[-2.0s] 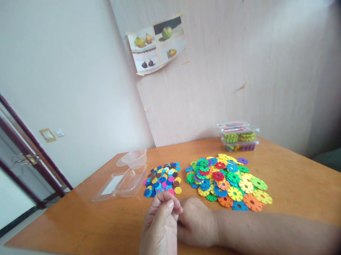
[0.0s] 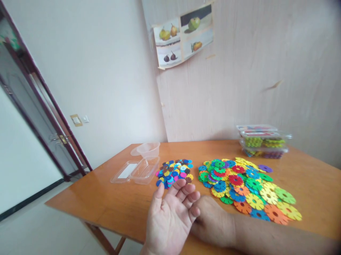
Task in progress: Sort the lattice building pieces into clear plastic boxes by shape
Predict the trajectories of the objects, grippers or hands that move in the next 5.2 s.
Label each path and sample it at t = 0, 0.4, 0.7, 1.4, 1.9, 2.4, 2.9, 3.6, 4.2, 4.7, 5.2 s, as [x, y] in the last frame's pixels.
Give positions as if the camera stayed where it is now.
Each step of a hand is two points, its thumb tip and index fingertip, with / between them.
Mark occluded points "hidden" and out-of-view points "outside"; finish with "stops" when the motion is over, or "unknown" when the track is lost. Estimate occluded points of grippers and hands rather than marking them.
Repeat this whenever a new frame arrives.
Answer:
left hand: [168, 186]/[182, 184] [151, 179]/[154, 183] [134, 170]/[127, 170] [132, 168]/[131, 167] [129, 165]/[133, 167] [132, 165]/[133, 166] [134, 165]/[135, 168] [134, 166]/[136, 169] unknown
right hand: [188, 222]/[187, 223] [187, 220]/[191, 223] [187, 219]/[192, 223] [188, 220]/[192, 224] [188, 218]/[191, 224] [187, 212]/[186, 217] [182, 213]/[180, 216] [178, 213]/[178, 211] [178, 211]/[179, 210] [181, 205]/[181, 208] [195, 178]/[194, 177]

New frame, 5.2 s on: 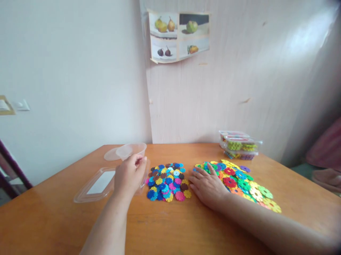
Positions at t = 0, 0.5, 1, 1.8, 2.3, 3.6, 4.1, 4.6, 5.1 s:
left hand: [145, 159]/[144, 160] [152, 175]/[148, 173] [146, 172]/[149, 172] [150, 166]/[152, 162] [153, 168]/[157, 167] [148, 163]/[150, 161] [146, 162]/[148, 159] [144, 162]/[146, 158] [143, 161]/[145, 157]
right hand: [192, 183]/[189, 182] [197, 176]/[194, 177] [197, 174]/[195, 174] [195, 177]/[194, 175] [176, 192]/[173, 189] [188, 186]/[188, 189] [190, 192]/[190, 190] [193, 196]/[193, 194] [183, 198]/[183, 195]

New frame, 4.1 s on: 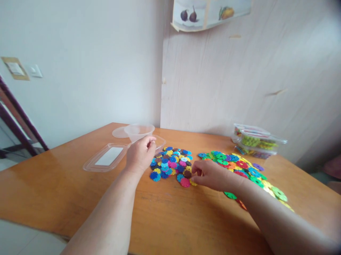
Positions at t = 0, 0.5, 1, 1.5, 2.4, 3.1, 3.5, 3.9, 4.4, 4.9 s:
small yellow snowflake disc: [193, 182] [193, 182] [186, 180] [179, 193] hidden hidden hidden hidden hidden hidden
small pink snowflake disc: [185, 183] [185, 183] [185, 183] [186, 182] [179, 191] [179, 192] hidden hidden hidden hidden
small magenta snowflake disc: hidden hidden hidden hidden hidden [187, 181] [179, 190] stops
right hand: [195, 179]/[195, 176] [198, 183]/[198, 181] [188, 183]/[188, 180] [187, 187]/[186, 185] [183, 195]/[185, 191] [190, 185]/[194, 185] [184, 192]/[188, 192] [187, 184]/[183, 182] [188, 185]/[186, 181] [187, 183]/[188, 177]

